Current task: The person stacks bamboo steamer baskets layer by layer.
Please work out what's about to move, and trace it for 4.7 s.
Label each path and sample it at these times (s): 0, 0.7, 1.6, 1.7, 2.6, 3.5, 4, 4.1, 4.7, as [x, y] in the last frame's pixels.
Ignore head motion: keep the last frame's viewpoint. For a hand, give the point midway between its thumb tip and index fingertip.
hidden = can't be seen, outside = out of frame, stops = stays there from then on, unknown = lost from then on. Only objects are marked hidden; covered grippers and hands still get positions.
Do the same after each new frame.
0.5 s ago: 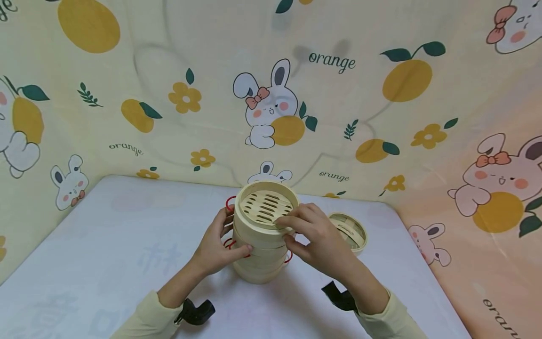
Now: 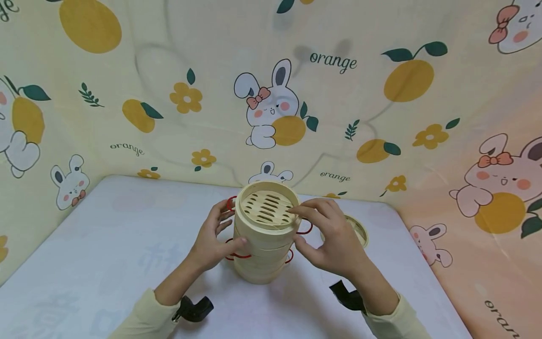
left hand: [246, 218] [248, 205] [254, 207] stops
right hand: [299, 224] [329, 226] [340, 242] [341, 243] stops

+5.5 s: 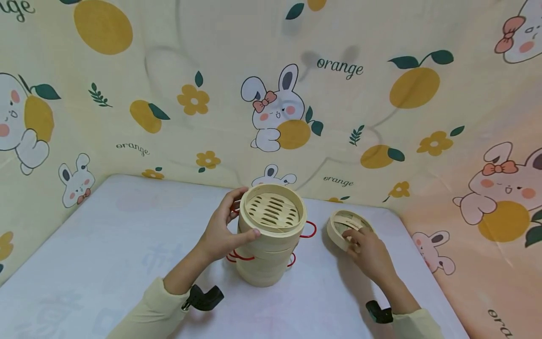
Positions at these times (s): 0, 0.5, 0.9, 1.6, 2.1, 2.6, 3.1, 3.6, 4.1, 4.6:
round woven bamboo steamer lid: [351, 231] [352, 223] [353, 214] [348, 199] [338, 189] [326, 185] [302, 186] [280, 195] [276, 198] [276, 201]
right hand: [352, 243] [357, 236] [359, 230] [356, 218] [348, 211] [338, 208] [318, 211] [298, 219] [294, 224] [292, 227]

